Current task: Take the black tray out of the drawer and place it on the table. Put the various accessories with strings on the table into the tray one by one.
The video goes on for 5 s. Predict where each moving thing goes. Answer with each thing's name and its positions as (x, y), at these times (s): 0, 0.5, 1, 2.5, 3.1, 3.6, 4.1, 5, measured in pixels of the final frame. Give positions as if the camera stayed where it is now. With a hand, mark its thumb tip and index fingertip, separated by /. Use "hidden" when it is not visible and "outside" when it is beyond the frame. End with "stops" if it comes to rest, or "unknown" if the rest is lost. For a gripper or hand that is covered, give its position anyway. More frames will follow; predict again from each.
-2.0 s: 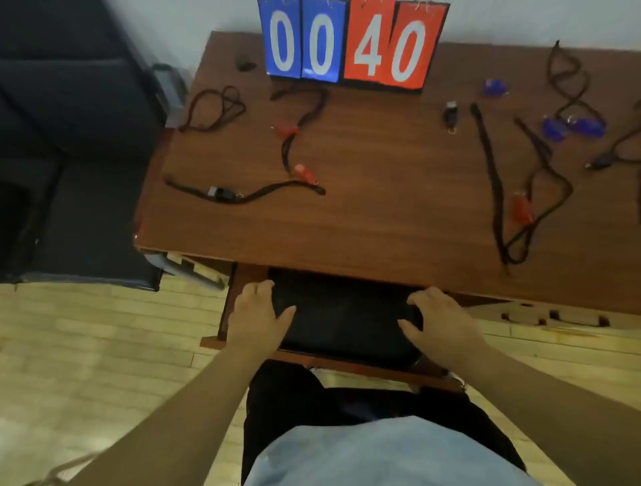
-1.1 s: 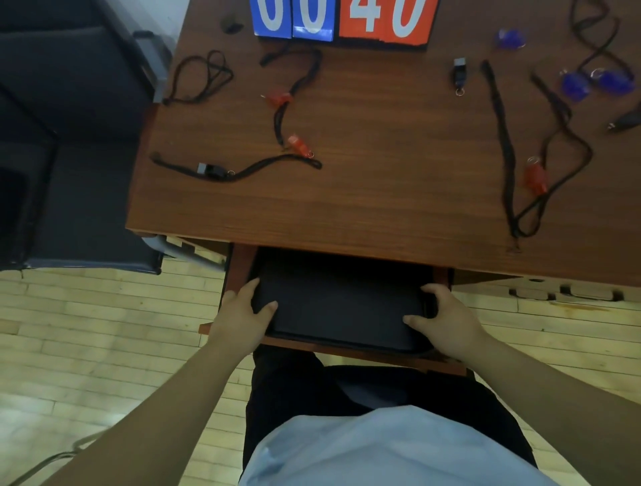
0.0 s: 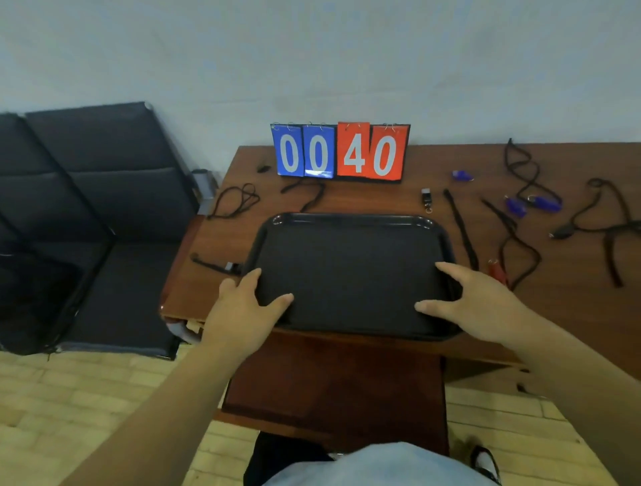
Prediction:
black tray: (351, 275) (370, 262) (374, 263) (379, 268) stops
black whistle: (427, 198) (427, 198) (427, 198) (427, 198) (426, 198) (427, 195) (429, 223) (419, 235)
left hand: (290, 291)/(256, 266) (327, 280)/(296, 259) (335, 283)/(308, 261) (387, 226)/(381, 204) (387, 232)/(388, 209) (381, 233)/(385, 210) (385, 237)/(391, 212) (384, 238)/(390, 213)
right hand: (415, 303)/(435, 258) (419, 292)/(446, 258) (417, 289)/(442, 266) (413, 222)/(422, 198) (419, 207)/(427, 190) (425, 200)/(426, 190) (429, 229)/(423, 215) (435, 220)/(438, 203)

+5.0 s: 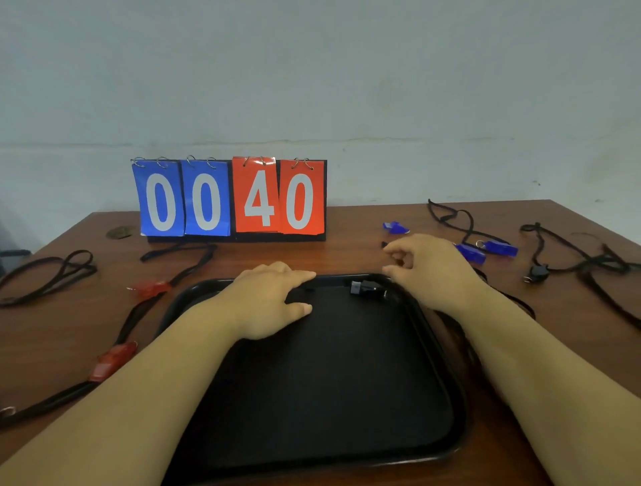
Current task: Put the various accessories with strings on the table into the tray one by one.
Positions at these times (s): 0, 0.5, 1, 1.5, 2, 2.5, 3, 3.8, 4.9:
blue whistle: (396, 227) (395, 227) (392, 230) (363, 231) (340, 291) (333, 296) (334, 287) stops
red whistle: (503, 333) (503, 333) (503, 333) (503, 333) (503, 333) (503, 333) (503, 333) (504, 333) (326, 254)
left hand: (312, 304)/(316, 267) (313, 301)/(317, 265) (313, 301)/(317, 264) (312, 302)/(318, 267) (317, 302)/(320, 275) (325, 293)/(327, 289) (320, 283)/(321, 276) (484, 325)/(490, 289) (335, 268)/(329, 249)
right hand: (383, 266)/(381, 244) (392, 234)/(393, 218) (397, 236)/(392, 217) (368, 234)/(366, 223) (338, 302)/(337, 283) (340, 300)/(334, 294) (360, 282)/(353, 267) (493, 349)/(507, 324) (343, 246)/(334, 238)

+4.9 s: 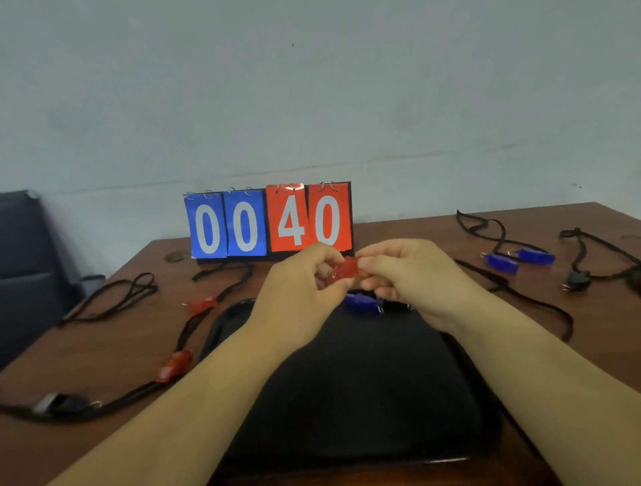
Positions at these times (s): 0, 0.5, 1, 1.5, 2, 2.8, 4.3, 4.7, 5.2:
red whistle: (347, 270) (340, 284) (334, 287) (332, 290) (333, 308) (331, 304) (315, 312) (315, 312) hidden
red whistle: (174, 366) (174, 366) (174, 366) (174, 366) (174, 366) (174, 366) (167, 361) (167, 348) (254, 317)
left hand: (355, 282)/(348, 265) (328, 301)/(342, 280) (336, 290)/(332, 292) (333, 293)/(326, 265) (334, 315)/(330, 305) (326, 304)/(319, 285) (160, 362)/(167, 349) (146, 349)/(159, 339) (246, 317)/(250, 312)
right hand: (362, 262)/(354, 255) (346, 281)/(342, 258) (336, 304)/(328, 259) (336, 307)/(333, 254) (341, 320)/(346, 310) (345, 306)/(342, 291) (180, 360)/(168, 361) (172, 355)/(167, 338) (262, 325)/(258, 314)

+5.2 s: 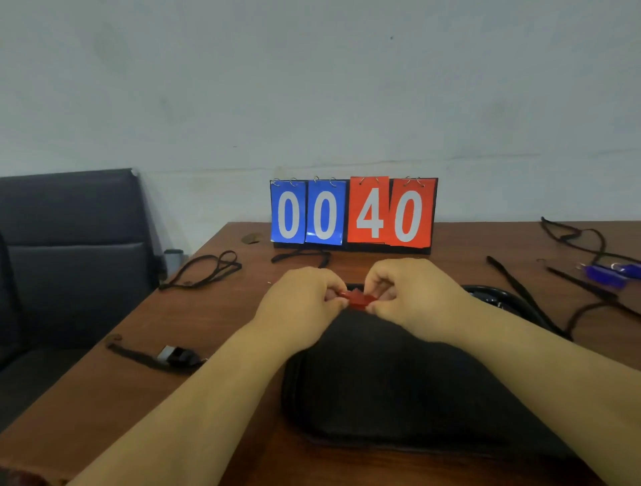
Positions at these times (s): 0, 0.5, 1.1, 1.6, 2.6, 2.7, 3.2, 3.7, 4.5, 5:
red whistle: (357, 300) (402, 307) (397, 300) (393, 295) hidden hidden (398, 300) stops
red whistle: (285, 285) (285, 285) (285, 285) (286, 284) (289, 283) (289, 286) (306, 265) (378, 268) (378, 275) (381, 279)
left hand: (348, 299)/(351, 295) (393, 304)/(388, 300) (388, 294)/(381, 291) (351, 276)/(343, 259) (282, 288)/(284, 273) (283, 289)/(284, 280) (306, 267)/(306, 259) (376, 267)/(371, 259) (384, 297)/(377, 270) (373, 276)/(382, 268)
right hand: (365, 308)/(363, 297) (415, 312)/(410, 301) (409, 300)/(407, 300) (391, 294)/(393, 287) (299, 284)/(293, 274) (297, 283)/(291, 278) (314, 270)/(312, 262) (387, 278)/(391, 267) (391, 281)/(383, 273) (378, 291)/(382, 273)

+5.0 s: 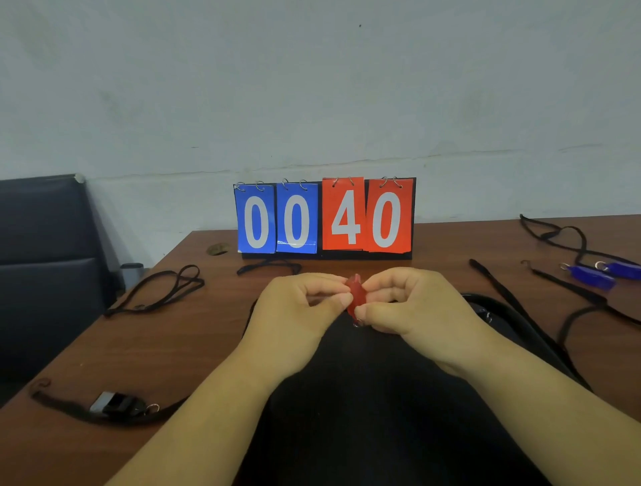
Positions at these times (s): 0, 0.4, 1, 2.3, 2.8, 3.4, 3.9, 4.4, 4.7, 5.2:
red whistle: (356, 298) (354, 302) (360, 332) stops
blue whistle: (592, 277) (592, 277) (592, 277) (592, 277) (598, 275) (574, 278) (569, 280) (504, 241) (402, 269) (395, 293)
left hand: (347, 295)/(357, 286) (352, 308)/(352, 281) (358, 336)/(349, 320) (357, 306)/(349, 275) (544, 283)/(533, 260) (592, 273)/(592, 257) (586, 281)/(587, 273) (538, 253)/(532, 235) (429, 283)/(423, 268) (403, 304)/(405, 286)
right hand: (353, 312)/(357, 290) (356, 323)/(353, 297) (369, 337)/(380, 333) (429, 293)/(433, 280) (635, 283)/(622, 277) (620, 279)/(616, 266) (615, 280)/(601, 277) (546, 243)/(555, 229) (431, 286)/(436, 269) (414, 316)/(418, 302)

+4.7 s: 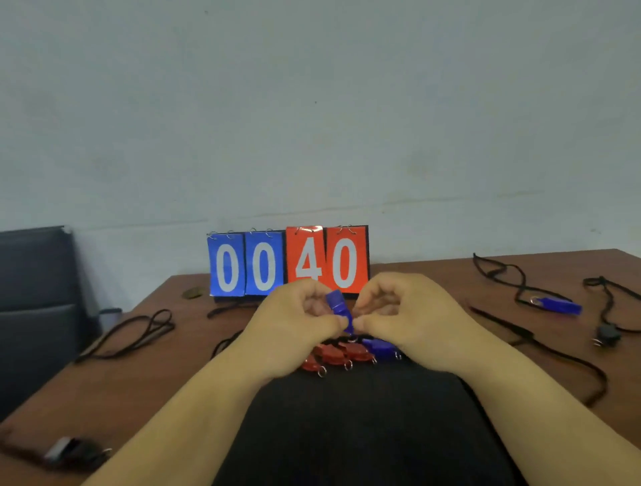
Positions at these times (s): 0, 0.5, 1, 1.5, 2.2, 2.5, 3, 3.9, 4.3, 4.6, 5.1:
blue whistle: (340, 310) (330, 332) (297, 372) (272, 371) (270, 358) (269, 361) hidden hidden hidden hidden (295, 367)
blue whistle: (560, 306) (560, 306) (560, 306) (560, 306) (560, 306) (560, 306) (560, 306) (553, 310) (560, 299) (552, 288) (378, 307)
left hand: (351, 323)/(346, 310) (332, 341)/(334, 325) (293, 378)/(290, 369) (269, 371)/(275, 360) (265, 358)/(275, 342) (270, 354)/(277, 333) (376, 331)/(377, 292) (541, 308)/(539, 301) (542, 301)/(550, 296) (541, 292)/(548, 281) (375, 322)/(385, 301)
right hand: (351, 325)/(355, 310) (343, 353)/(344, 340) (310, 384)/(305, 368) (279, 379)/(286, 372) (283, 365)/(292, 359) (284, 362)/(294, 358) (420, 322)/(422, 308) (574, 311)/(559, 300) (561, 304)/(560, 287) (547, 286)/(554, 278) (388, 304)/(390, 304)

